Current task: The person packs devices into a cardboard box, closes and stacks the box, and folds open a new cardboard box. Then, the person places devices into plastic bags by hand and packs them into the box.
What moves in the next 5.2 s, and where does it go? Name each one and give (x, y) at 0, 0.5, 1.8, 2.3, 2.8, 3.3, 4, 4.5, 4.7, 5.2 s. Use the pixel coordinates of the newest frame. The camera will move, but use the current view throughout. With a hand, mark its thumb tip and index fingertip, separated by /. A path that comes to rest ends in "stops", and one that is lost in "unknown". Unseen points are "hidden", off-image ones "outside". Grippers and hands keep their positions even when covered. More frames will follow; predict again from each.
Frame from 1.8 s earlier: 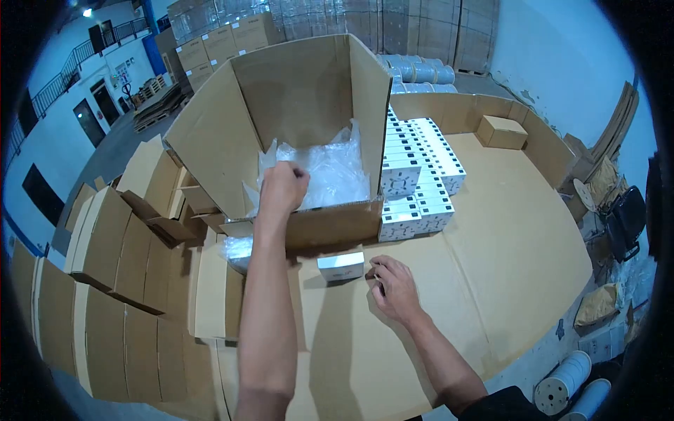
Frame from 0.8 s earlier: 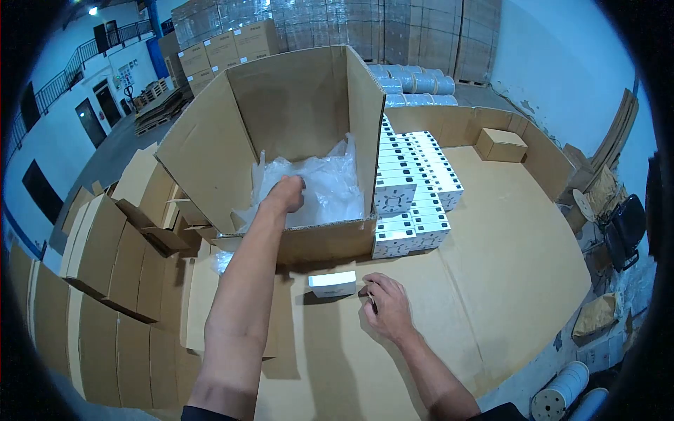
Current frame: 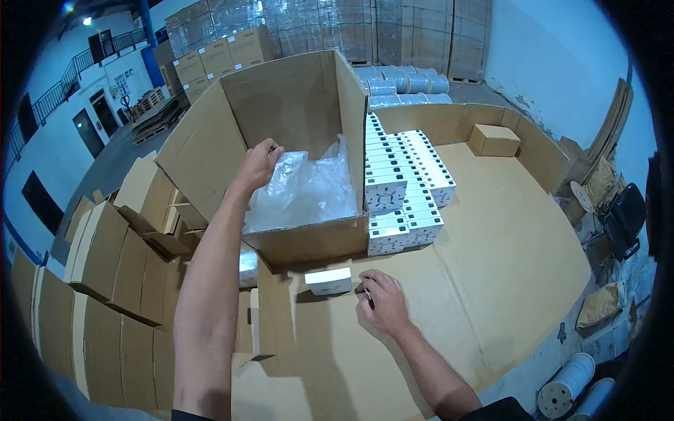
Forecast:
clear plastic bag: (280, 184) (281, 130) (342, 345) (337, 340) (334, 335) (333, 333) (344, 306) (325, 318) (328, 319) (339, 321)
left hand: (282, 150)/(277, 152) (276, 117)/(273, 117) (320, 322)/(323, 321) (310, 319)/(309, 314) (299, 318)/(299, 313) (293, 317)/(293, 313) (297, 326)/(303, 310) (298, 318)/(305, 320) (300, 319)/(306, 321) (315, 324)/(318, 327)
right hand: (365, 298)/(364, 292) (367, 299)/(364, 291) (347, 323)/(349, 318) (348, 315)/(346, 312) (355, 312)/(354, 301) (358, 311)/(360, 310) (363, 307)/(362, 306) (342, 330)/(344, 319) (353, 310)/(354, 304) (368, 299)/(363, 296)

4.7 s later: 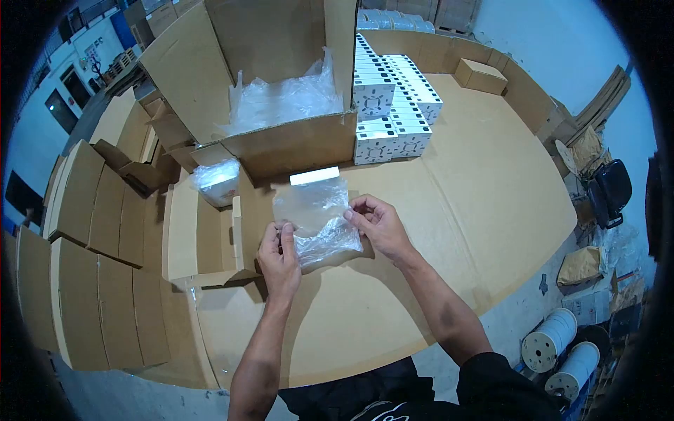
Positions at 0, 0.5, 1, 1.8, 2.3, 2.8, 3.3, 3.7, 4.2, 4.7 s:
clear plastic bag: (317, 224) (329, 226) (327, 246) (326, 244) (329, 246) (326, 245) (322, 245) (317, 250) (316, 248) (310, 243)
left hand: (286, 225)/(293, 230) (303, 230)/(307, 235) (292, 224)/(300, 234) (331, 243)/(304, 220) (334, 248)/(309, 230) (331, 247)/(308, 228) (326, 244)/(303, 229) (322, 252)/(307, 232) (327, 245)/(303, 227) (334, 257)/(315, 232)
right hand: (344, 213)/(344, 208) (359, 199)/(353, 197) (343, 212)/(336, 215) (347, 211)/(347, 219) (348, 219)/(346, 197) (348, 221)/(351, 211) (342, 241)/(341, 229) (315, 249)/(311, 232) (319, 238)/(316, 226) (310, 235)/(313, 230)

